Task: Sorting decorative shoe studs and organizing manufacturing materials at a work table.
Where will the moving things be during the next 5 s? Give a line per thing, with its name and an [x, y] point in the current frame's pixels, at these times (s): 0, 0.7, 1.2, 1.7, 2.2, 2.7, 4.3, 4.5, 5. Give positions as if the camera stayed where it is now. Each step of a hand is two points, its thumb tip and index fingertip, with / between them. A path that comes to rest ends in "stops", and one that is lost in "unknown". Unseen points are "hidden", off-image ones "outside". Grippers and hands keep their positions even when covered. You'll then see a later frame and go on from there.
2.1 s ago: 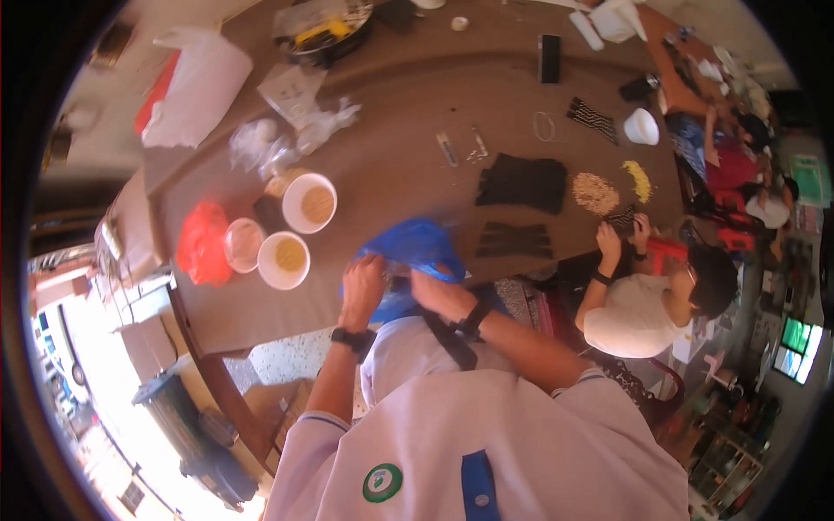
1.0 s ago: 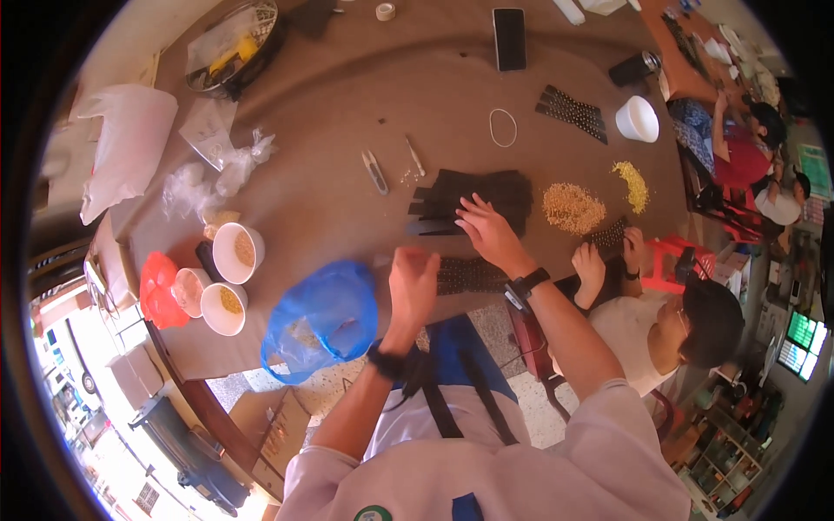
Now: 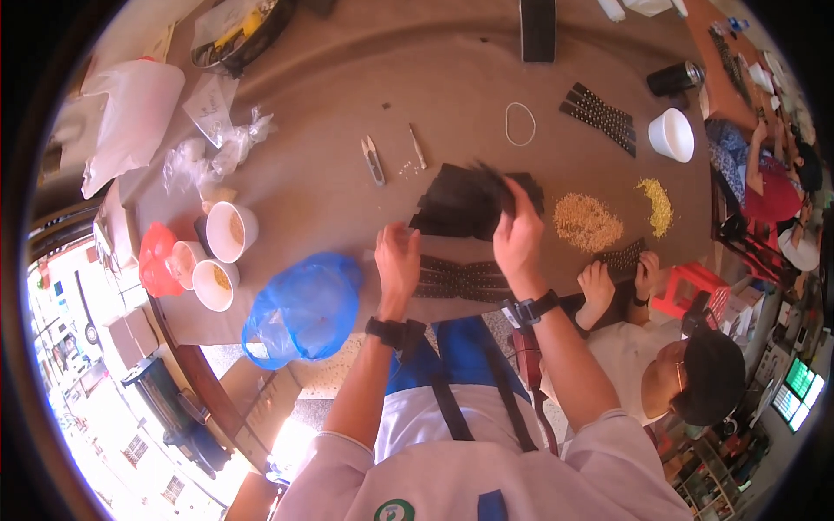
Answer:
stack of plain black shoe uppers: [472, 202] [470, 207] [475, 200] [472, 204] [513, 194] [473, 211] [423, 264] [406, 279] [337, 341]
left hand: [416, 234]/[404, 226] [438, 230]/[434, 233] [433, 230]/[417, 232] [454, 232]/[441, 228] [438, 231]/[419, 225] [445, 235]/[436, 229] [405, 293]/[409, 269] [380, 311]/[379, 285] [287, 375]/[302, 353]
right hand: [506, 215]/[508, 177] [481, 228]/[481, 193] [506, 202]/[508, 188] [470, 243]/[472, 204] [544, 212]/[552, 178] [467, 242]/[479, 194] [471, 254]/[454, 247] [471, 262]/[443, 264] [371, 356]/[364, 328]

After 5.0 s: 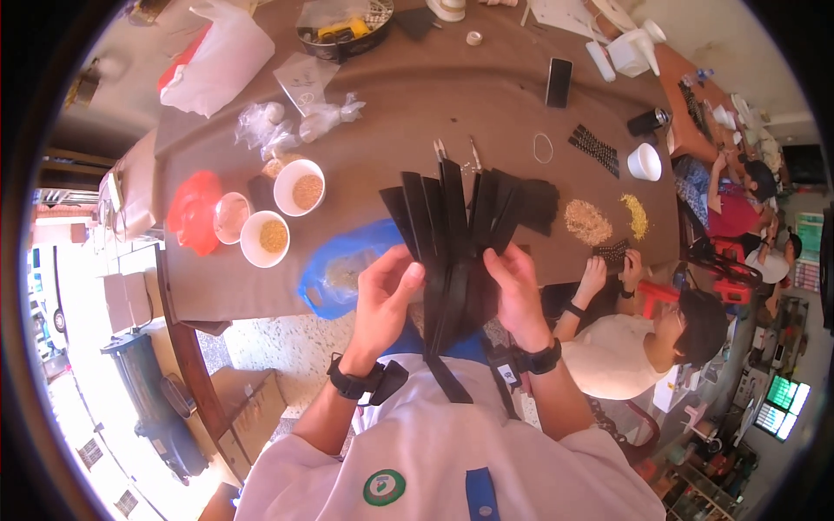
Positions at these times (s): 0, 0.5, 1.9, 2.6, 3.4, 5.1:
blue plastic bag: [341, 270] [341, 270] [337, 276] [478, 396] outside outside
stack of plain black shoe uppers: [452, 247] [449, 291] [402, 286] [513, 449] outside outside
left hand: [418, 262]/[427, 250] [413, 310]/[412, 302] [310, 289]/[318, 295] [445, 385]/[427, 392] [547, 519]/[546, 517] outside
right hand: [487, 252]/[479, 235] [438, 322]/[440, 288] [395, 297]/[394, 269] [505, 465]/[518, 434] outside outside

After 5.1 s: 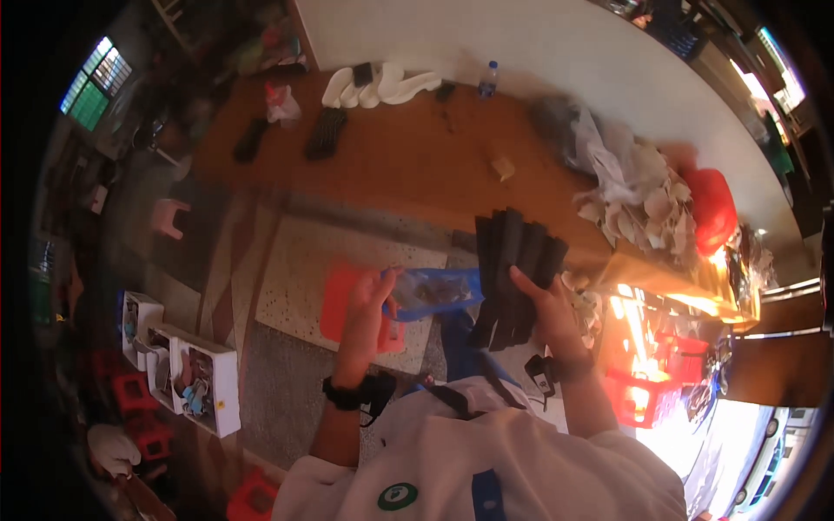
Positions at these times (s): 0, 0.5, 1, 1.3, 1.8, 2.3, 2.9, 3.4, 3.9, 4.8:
blue plastic bag: [433, 292] [426, 150] [431, 150] [416, 137] stops
stack of plain black shoe uppers: [512, 276] [477, 176] [487, 135] [425, 105] [390, 107] [366, 94] [389, 107] [375, 104] [370, 108] [360, 162]
stack of studded black shoe uppers: [326, 133] [326, 133] [326, 133] [326, 133] [339, 148] [330, 115] [311, 65] [250, 95] [268, 106] [271, 101]
left hand: [390, 276]/[394, 292] [403, 167]/[400, 181] [407, 167]/[403, 177] [363, 147]/[358, 159] [342, 150]/[326, 156] [337, 121]/[327, 117] [316, 64]/[299, 78] [249, 90]/[250, 95] [261, 104]/[260, 113] [353, 154]/[358, 152]
right hand: [517, 274]/[513, 262] [472, 154]/[470, 158] [481, 116]/[484, 120] [420, 82]/[420, 87] [386, 90]/[398, 94] [362, 81]/[376, 83] [390, 94]/[402, 101] [373, 92]/[386, 96] [366, 97]/[378, 101] [360, 150]/[369, 150]

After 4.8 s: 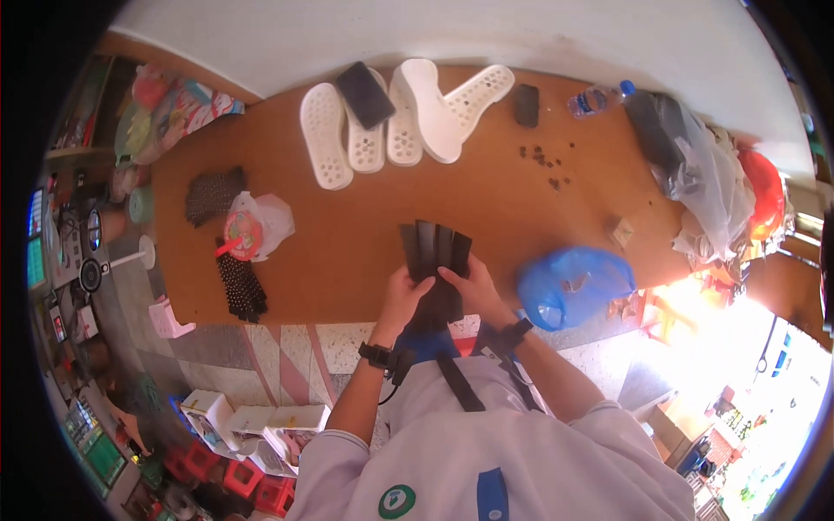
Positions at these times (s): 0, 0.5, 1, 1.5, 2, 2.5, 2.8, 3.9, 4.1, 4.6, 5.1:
blue plastic bag: [575, 287] [575, 287] [564, 279] [555, 280] [543, 289] [571, 269] stops
stack of plain black shoe uppers: [437, 267] [416, 255] stops
clear bag of gold studs: hidden hidden [539, 287] [525, 286] [610, 310] [529, 268] [493, 248] [494, 235] stops
left hand: [434, 278]/[433, 263] [405, 281]/[395, 273] [516, 309]/[494, 291] [519, 313]/[509, 300] [533, 316]/[519, 291] [488, 273]/[507, 260] [453, 248]/[476, 248] [466, 244]/[480, 256] [467, 246]/[482, 259] [468, 248]/[480, 258] [471, 249]/[483, 251]
right hand: [442, 269]/[446, 252] [584, 301]/[583, 293] [531, 301]/[536, 286] [528, 313]/[530, 307] [633, 331]/[625, 320] [573, 241]/[546, 229] [524, 211]/[502, 207] [524, 203]/[506, 203] stops

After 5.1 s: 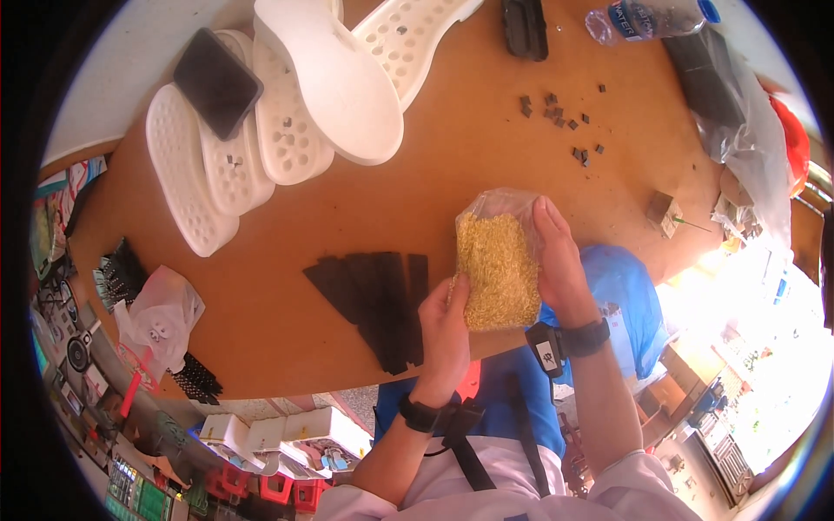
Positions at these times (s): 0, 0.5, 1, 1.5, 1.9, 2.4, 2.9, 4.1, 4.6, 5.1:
clear bag of gold studs: [498, 260] [495, 257] [494, 260] [493, 262] [493, 263] [495, 267] [497, 263] [487, 312] [493, 360] [500, 372]
left hand: [459, 280]/[479, 278] [456, 267]/[470, 272] [459, 265]/[470, 271] [454, 271]/[466, 280] [460, 271]/[467, 284] [460, 274]/[465, 287] [455, 277]/[460, 283] [444, 295]/[450, 265] [471, 354]/[476, 317] [413, 167]/[398, 145]
right hand: [543, 198]/[516, 198] [548, 203]/[521, 204] [552, 211]/[529, 214] [551, 215]/[530, 217] [551, 214]/[528, 217] [551, 218]/[527, 213] [557, 224]/[534, 221] [528, 353]/[515, 325] [541, 389]/[523, 370] [540, 417]/[523, 404]

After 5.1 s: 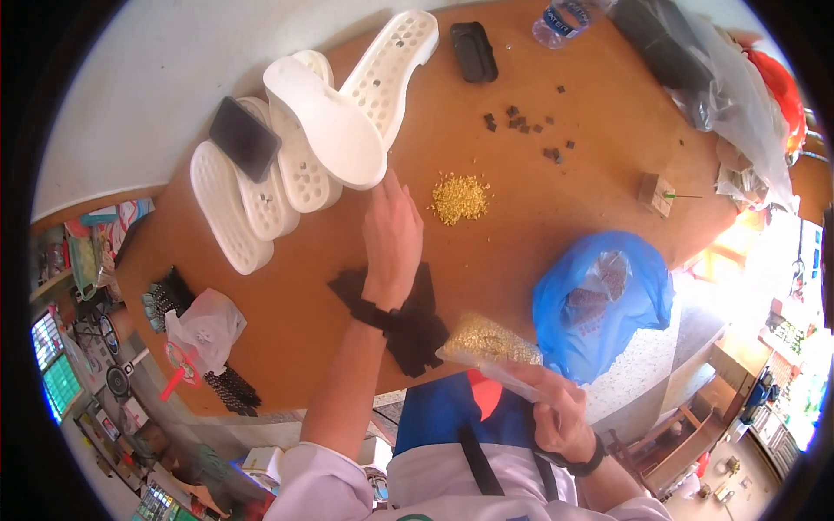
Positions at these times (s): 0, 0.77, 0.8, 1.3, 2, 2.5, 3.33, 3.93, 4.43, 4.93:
blue plastic bag: [599, 300] [599, 300] [599, 300] [599, 300] [599, 300] [599, 300] [599, 300] [581, 277] [595, 292] [607, 301]
clear bag of gold studs: [493, 352] [521, 363] [523, 363] [527, 357] [520, 365] [559, 402] [589, 323] [544, 312] [552, 316] [571, 328]
left hand: [409, 189]/[396, 174] [395, 152]/[384, 152] [392, 152]/[382, 153] [439, 222]/[432, 222] [473, 253]/[462, 236] [518, 381]/[519, 374] [591, 335]/[590, 329] [548, 342]/[546, 337] [544, 343]/[545, 331] [624, 275]/[640, 258]
right hand: [535, 395]/[518, 382] [557, 408]/[557, 403] [559, 408]/[559, 403] [562, 406]/[564, 400] [558, 411]/[551, 401] [599, 452]/[599, 446] [627, 355]/[624, 347] [585, 295]/[581, 274] [621, 315]/[616, 308] [607, 317]/[600, 306]

